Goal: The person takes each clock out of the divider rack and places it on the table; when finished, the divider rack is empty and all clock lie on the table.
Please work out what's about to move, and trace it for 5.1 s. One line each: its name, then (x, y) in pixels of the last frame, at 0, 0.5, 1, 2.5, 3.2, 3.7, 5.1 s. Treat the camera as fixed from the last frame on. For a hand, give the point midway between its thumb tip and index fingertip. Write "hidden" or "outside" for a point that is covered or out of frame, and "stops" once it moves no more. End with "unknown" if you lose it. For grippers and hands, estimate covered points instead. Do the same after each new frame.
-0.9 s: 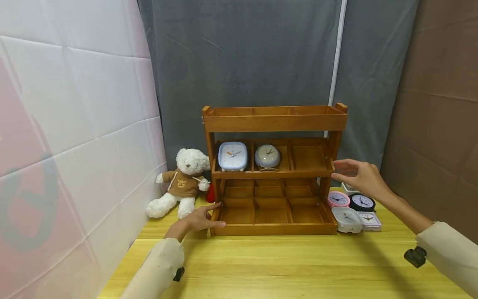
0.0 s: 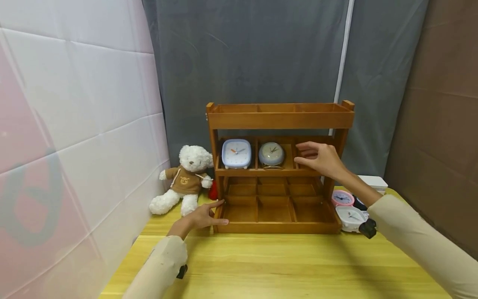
round grey alarm clock: (272, 154) (272, 154) (271, 154) (291, 152) (323, 170) (345, 186) (391, 236)
right hand: (286, 154) (267, 152) (259, 153) (277, 153) (307, 170) (329, 185) (371, 232)

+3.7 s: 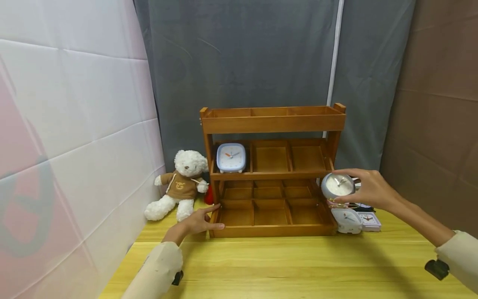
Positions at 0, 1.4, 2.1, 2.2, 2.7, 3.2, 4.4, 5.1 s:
round grey alarm clock: (338, 187) (384, 236) (384, 238) stops
right hand: (322, 186) (365, 232) (368, 233) (368, 233) (370, 232) (365, 221) (317, 184) (284, 167)

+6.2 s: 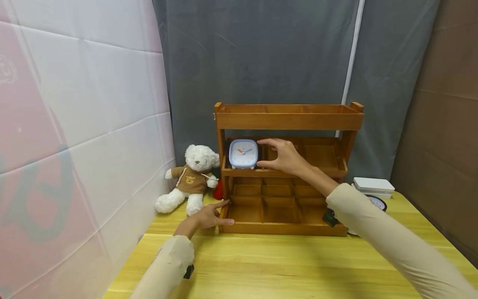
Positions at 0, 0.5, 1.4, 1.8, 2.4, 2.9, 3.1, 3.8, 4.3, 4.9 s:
light blue square alarm clock: (243, 153) (243, 154) (245, 150) (250, 154) (268, 163) (292, 177) (299, 181) (322, 202) (338, 217) (356, 230)
right hand: (247, 154) (234, 155) (236, 153) (241, 155) (258, 165) (283, 179) (290, 183) (312, 203) (328, 217) (345, 230)

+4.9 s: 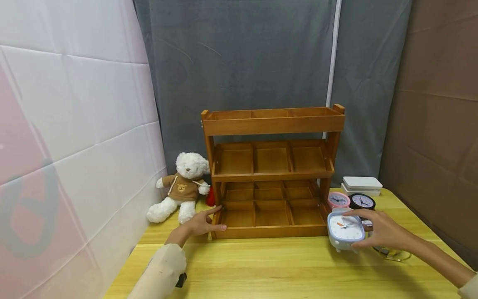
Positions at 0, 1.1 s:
light blue square alarm clock: (346, 229) (360, 236)
right hand: (334, 230) (350, 232)

